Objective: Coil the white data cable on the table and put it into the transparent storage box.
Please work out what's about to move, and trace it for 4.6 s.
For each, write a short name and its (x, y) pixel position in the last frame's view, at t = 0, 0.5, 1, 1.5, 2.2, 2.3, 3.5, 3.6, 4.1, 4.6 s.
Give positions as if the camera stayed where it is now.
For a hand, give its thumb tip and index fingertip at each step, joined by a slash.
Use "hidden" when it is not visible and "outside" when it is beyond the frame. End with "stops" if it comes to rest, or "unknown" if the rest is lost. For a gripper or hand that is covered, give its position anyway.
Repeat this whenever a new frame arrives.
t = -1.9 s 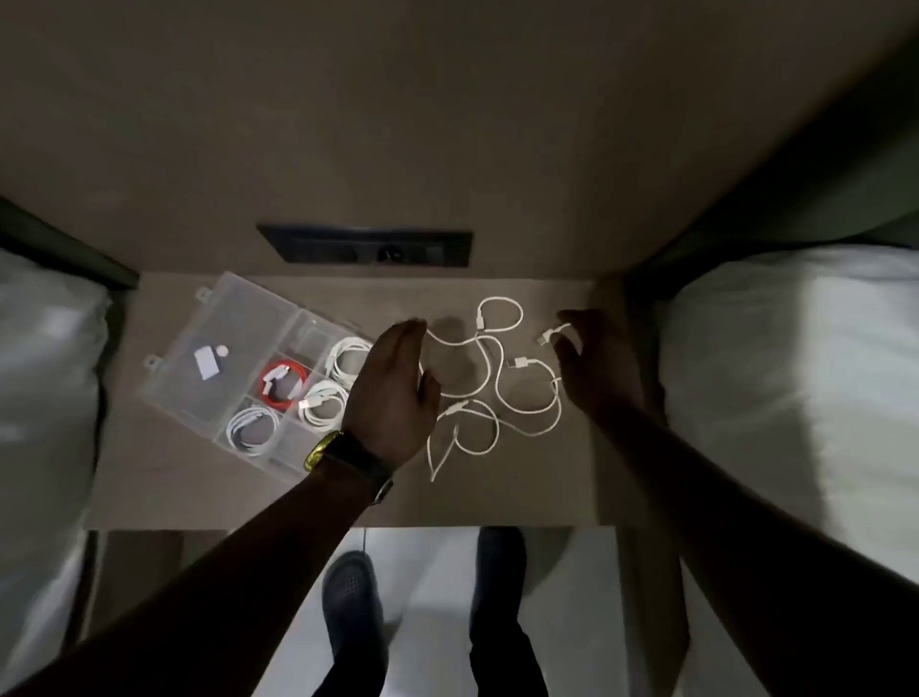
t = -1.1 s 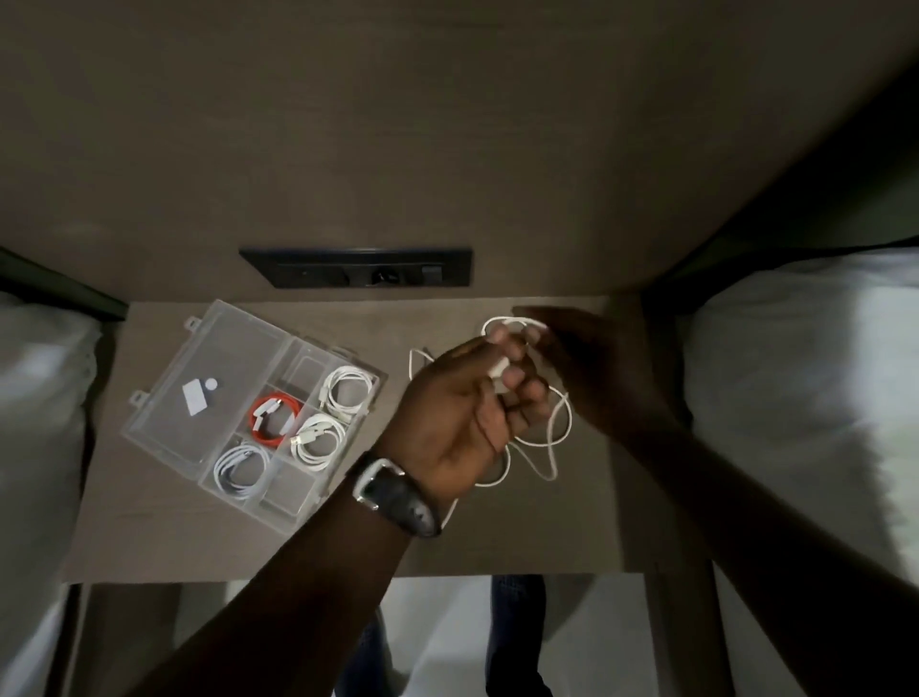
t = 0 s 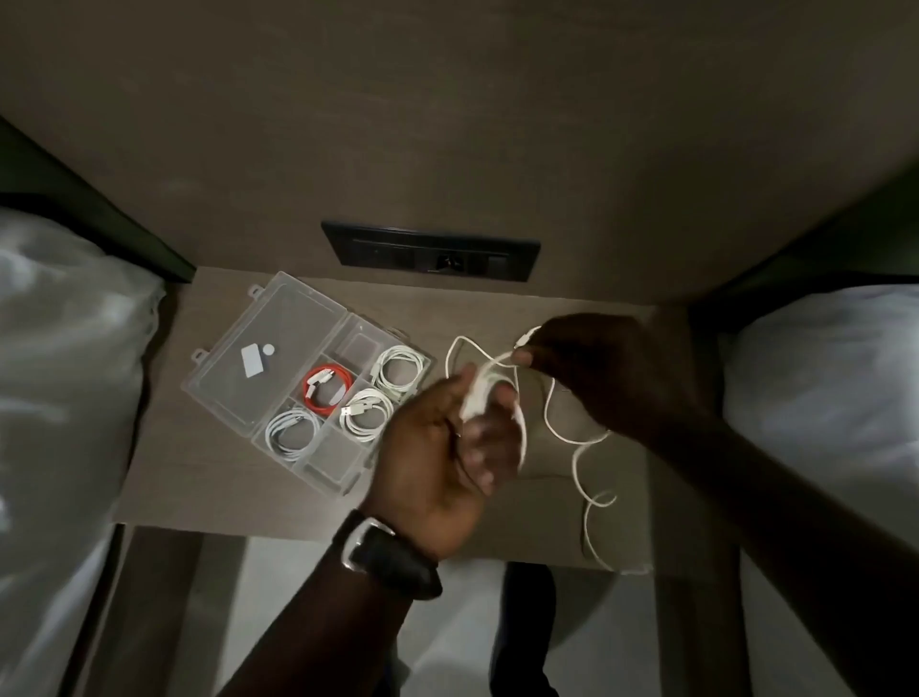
white data cable: (503, 385) (490, 410) (494, 433) (424, 410) (410, 432) (400, 436) (346, 343) (345, 337) (336, 335) (320, 290)
left hand: (476, 373)/(512, 398) (487, 388)/(520, 437) (497, 399)/(507, 445) (408, 359)/(436, 365) (430, 431)/(454, 431) (420, 441)/(443, 433) (343, 348)/(354, 344) (344, 347)/(359, 332) (325, 340)/(333, 336) (291, 308)/(295, 287)
right hand: (514, 348)/(530, 359) (511, 351)/(529, 362) (522, 419)/(505, 413) (476, 503)/(447, 472) (445, 453)/(424, 422) (432, 460)/(414, 437) (356, 340)/(359, 334) (356, 333)/(359, 329) (347, 331)/(348, 329) (358, 300)/(353, 293)

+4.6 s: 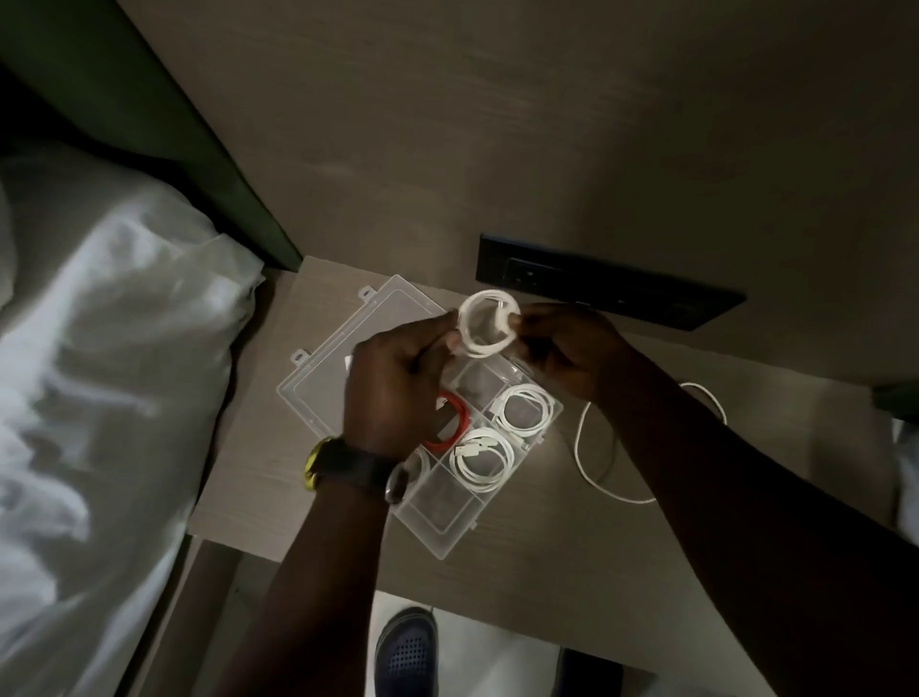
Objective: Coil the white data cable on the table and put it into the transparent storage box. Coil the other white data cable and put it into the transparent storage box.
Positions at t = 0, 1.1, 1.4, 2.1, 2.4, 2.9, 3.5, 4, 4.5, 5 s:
white data cable: (488, 322) (479, 379) (481, 380) (480, 370) (485, 372) (487, 367) (480, 376) stops
white data cable: (620, 467) (620, 467) (620, 467) (620, 467) (620, 467) (620, 467) (689, 467) hidden hidden hidden
left hand: (449, 338)/(455, 312) (463, 393)/(463, 370) (471, 395)/(459, 367) (481, 386)/(473, 363) (473, 381)/(467, 356) (476, 387)/(463, 340) (513, 417)/(521, 384) (721, 448)/(761, 459) (725, 449)/(723, 475) (634, 367)/(670, 373)
right hand: (505, 330)/(505, 323) (490, 367)/(487, 357) (496, 403)/(492, 362) (496, 374)/(497, 341) (492, 387)/(490, 364) (496, 395)/(501, 380) (716, 413)/(715, 399) (725, 434)/(715, 414) (855, 541)/(805, 528) (758, 656)/(717, 631)

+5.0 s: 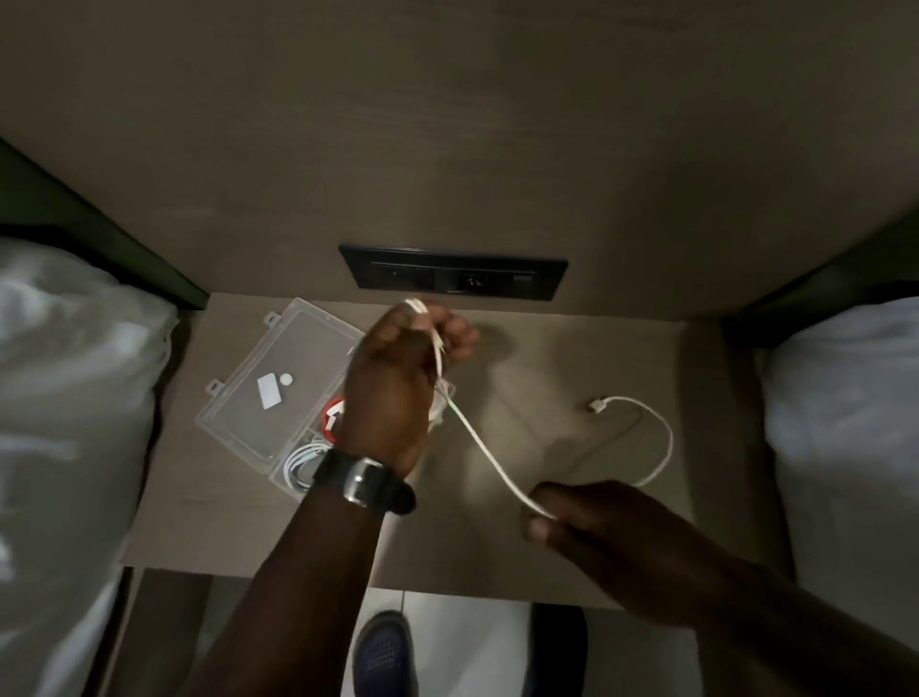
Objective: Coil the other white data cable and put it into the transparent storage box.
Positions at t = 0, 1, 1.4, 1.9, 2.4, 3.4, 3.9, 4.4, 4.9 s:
white data cable: (481, 443) (429, 416) (501, 464) (434, 450) (454, 457) (347, 523) (275, 505) (284, 511) (317, 474)
left hand: (434, 328)/(458, 327) (412, 365)/(432, 345) (502, 436)/(520, 468) (450, 418)/(467, 409) (482, 445)/(501, 427) (401, 521)/(418, 506) (350, 509)/(364, 492) (343, 530)/(358, 503) (319, 538)/(318, 495)
right hand: (530, 531)/(527, 527) (476, 524)/(463, 521) (528, 403)/(538, 410) (480, 536)/(438, 501) (495, 453)/(511, 411) (402, 526)/(376, 505) (343, 499)/(324, 481) (347, 503)/(340, 489) (385, 461)/(389, 454)

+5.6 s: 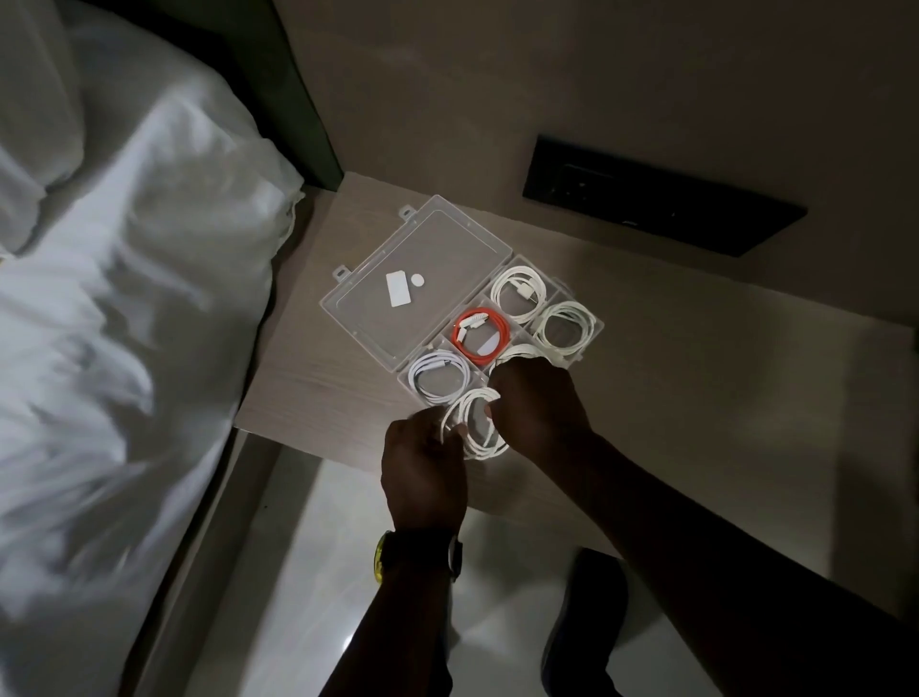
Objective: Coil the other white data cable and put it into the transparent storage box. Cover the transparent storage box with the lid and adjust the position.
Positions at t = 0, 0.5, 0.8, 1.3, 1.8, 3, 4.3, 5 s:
white data cable: (518, 293) (518, 293) (518, 293) (518, 293) (518, 293) (518, 293) (518, 293) (569, 357)
white data cable: (477, 423) (486, 410) (488, 408) (479, 405) (471, 409) (486, 427) (486, 427) (464, 452)
transparent storage box with hinged lid: (465, 322) (465, 322) (465, 322) (465, 322) (465, 322) (486, 335) (519, 369) (520, 405)
left hand: (458, 429)/(444, 411) (465, 427)/(460, 403) (473, 416)/(467, 397) (483, 424)/(470, 411) (463, 433)/(464, 412) (390, 390)/(390, 368) (547, 457)/(434, 389) (451, 429)/(438, 381)
right hand: (494, 389)/(494, 377) (498, 415)/(494, 385) (506, 435)/(500, 391) (493, 426)/(501, 400) (503, 431)/(515, 432) (538, 176)/(535, 220) (595, 383)/(591, 302) (594, 436)/(611, 401)

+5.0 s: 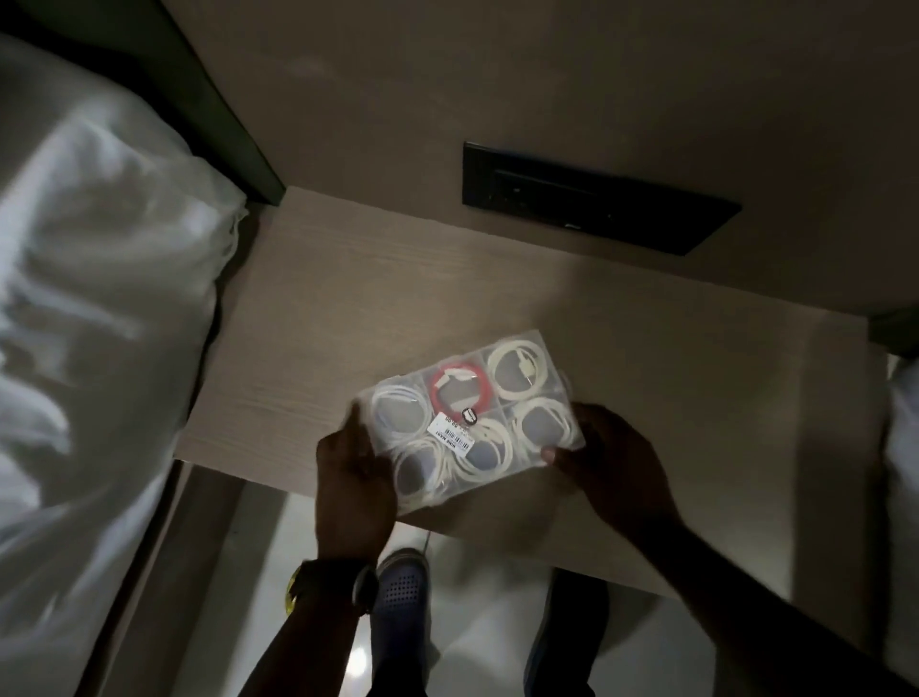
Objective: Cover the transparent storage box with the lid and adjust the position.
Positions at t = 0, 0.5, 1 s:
white data cable: (515, 368) (619, 339) (641, 286)
white data cable: (421, 470) (464, 379) (496, 307)
transparent storage box with hinged lid: (471, 420) (537, 359) (567, 295)
left hand: (396, 450)/(379, 401) (436, 401)/(438, 390) (464, 326)/(474, 316)
right hand: (544, 448)/(561, 411) (616, 418)/(622, 398) (638, 349)/(641, 339)

